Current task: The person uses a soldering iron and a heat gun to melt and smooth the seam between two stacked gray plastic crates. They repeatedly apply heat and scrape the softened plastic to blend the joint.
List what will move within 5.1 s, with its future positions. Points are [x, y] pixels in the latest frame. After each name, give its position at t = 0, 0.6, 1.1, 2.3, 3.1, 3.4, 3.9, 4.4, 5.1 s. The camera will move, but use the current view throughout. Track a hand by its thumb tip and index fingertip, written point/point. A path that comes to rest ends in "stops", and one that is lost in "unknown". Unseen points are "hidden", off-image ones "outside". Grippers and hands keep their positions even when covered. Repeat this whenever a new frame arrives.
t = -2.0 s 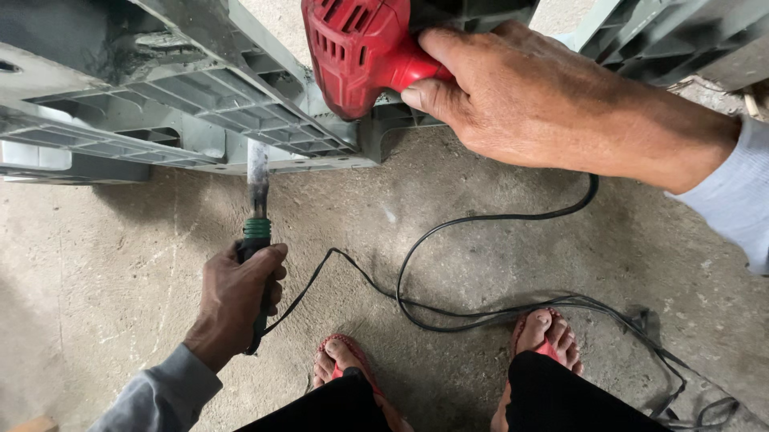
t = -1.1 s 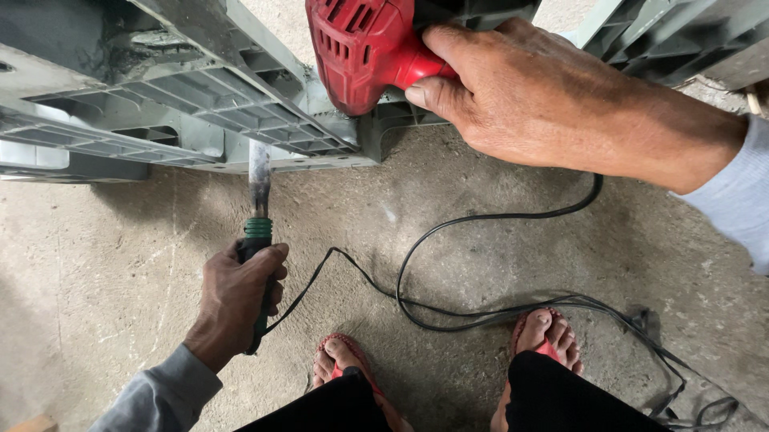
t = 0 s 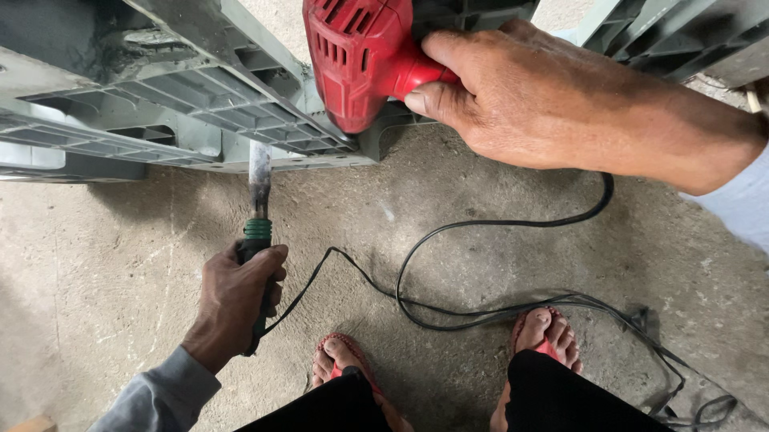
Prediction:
green-handled soldering iron: [258, 226] [256, 228] [271, 228] [273, 235] [281, 239] stops
red heat gun: [363, 60] [372, 29] [324, 11] outside outside outside outside outside outside
left hand: [282, 252]/[274, 255] [274, 258]/[264, 267] [278, 260]/[269, 253] [279, 268]/[272, 263] [285, 271]/[279, 262] stops
right hand: [411, 100]/[447, 92] [408, 91]/[431, 88] [413, 48]/[424, 58] [386, 49]/[402, 54] [403, 21]/[434, 37] [387, 36]/[409, 41] [385, 35]/[411, 45] [381, 31]/[403, 38] [391, 27]/[420, 42]

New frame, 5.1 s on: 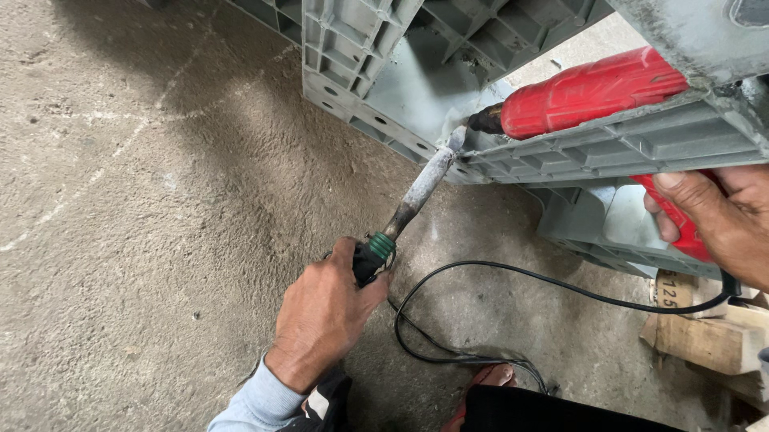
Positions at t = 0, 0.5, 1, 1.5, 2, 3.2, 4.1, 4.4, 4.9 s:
right hand: [663, 176]/[644, 189] [669, 171]/[647, 177] [668, 171]/[644, 176] [669, 173]/[649, 176] [684, 169]/[669, 182] [669, 175]/[651, 177] stops

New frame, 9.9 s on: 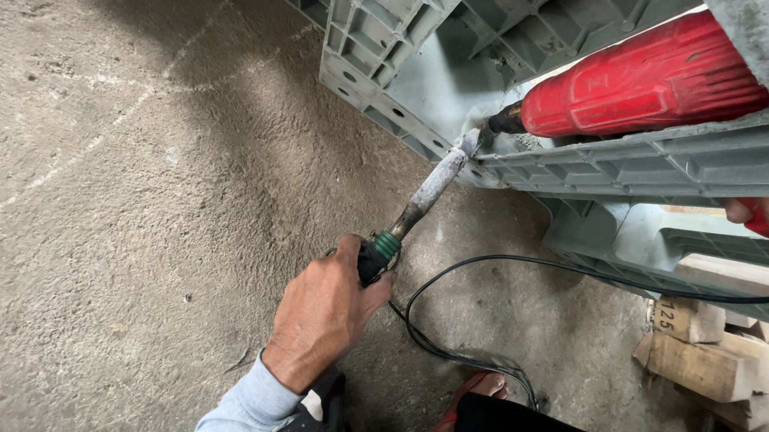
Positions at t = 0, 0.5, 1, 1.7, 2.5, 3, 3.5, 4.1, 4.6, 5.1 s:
red heat gun: hidden hidden hidden hidden hidden hidden hidden hidden [555, 82] [606, 84]
left hand: [390, 279]/[359, 260] [390, 281]/[360, 262] [389, 280]/[360, 259] [389, 278]/[358, 263] [390, 278]/[360, 260] [394, 289]/[361, 267] [395, 283]/[361, 264] [405, 290]/[368, 262] [395, 287]/[357, 264] [380, 283]/[344, 268]

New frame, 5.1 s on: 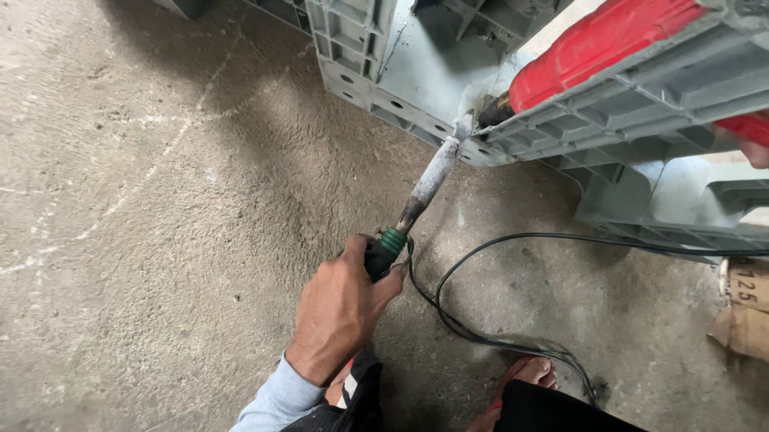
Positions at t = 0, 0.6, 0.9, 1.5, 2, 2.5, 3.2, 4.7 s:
green-handled soldering iron: [398, 233] [392, 235] [359, 244] [404, 240] [394, 236] [397, 237] [395, 236] [455, 262]
red heat gun: [613, 36] [607, 38] [547, 25] [599, 45] [581, 42] [583, 44] [581, 39] [719, 77]
left hand: [399, 271]/[367, 261] [394, 273]/[361, 267] [369, 283]/[336, 266] [410, 279]/[375, 268] [399, 272]/[367, 260] [400, 274]/[367, 263] [400, 273]/[367, 257] [464, 303]/[423, 295]
right hand: [690, 84]/[679, 78] [673, 87]/[667, 76] [653, 84]/[649, 70] [612, 85]/[609, 65] [687, 129]/[683, 108] [689, 139]/[682, 127] [685, 129]/[682, 113] [713, 156]/[728, 137]

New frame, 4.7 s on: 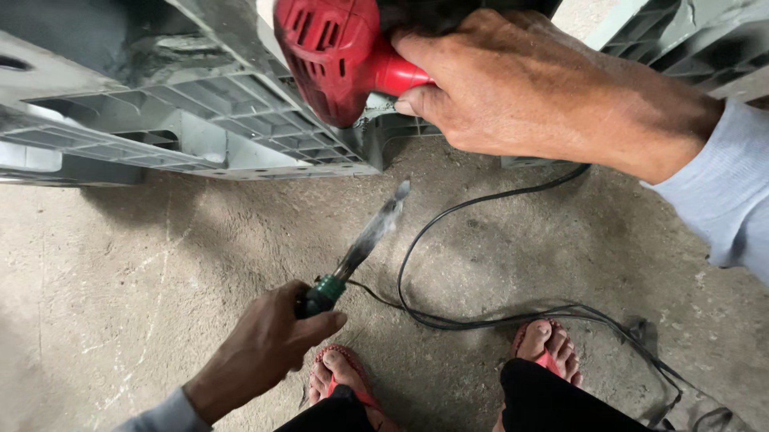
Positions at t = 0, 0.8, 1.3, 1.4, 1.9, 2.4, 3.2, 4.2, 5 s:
green-handled soldering iron: [334, 282] [393, 274] [391, 282] [392, 286] [387, 282] [374, 278] [359, 281] stops
red heat gun: [336, 54] [345, 58] [341, 58] [340, 59] [351, 58] [373, 62] [469, 103] [483, 136] [480, 137]
left hand: [343, 316]/[321, 320] [402, 301]/[393, 306] [398, 319]/[386, 309] [396, 322]/[385, 315] [397, 316]/[384, 316] [385, 308]/[371, 314] [370, 315]/[357, 315] [370, 311]/[361, 311] [376, 312]/[364, 311]
right hand: [406, 102]/[419, 72] [415, 102]/[423, 70] [417, 104]/[433, 75] [418, 104]/[436, 77] [418, 102]/[441, 77] [442, 117]/[460, 81] [501, 182]/[510, 147] [504, 206]/[509, 195] [503, 210]/[508, 192]

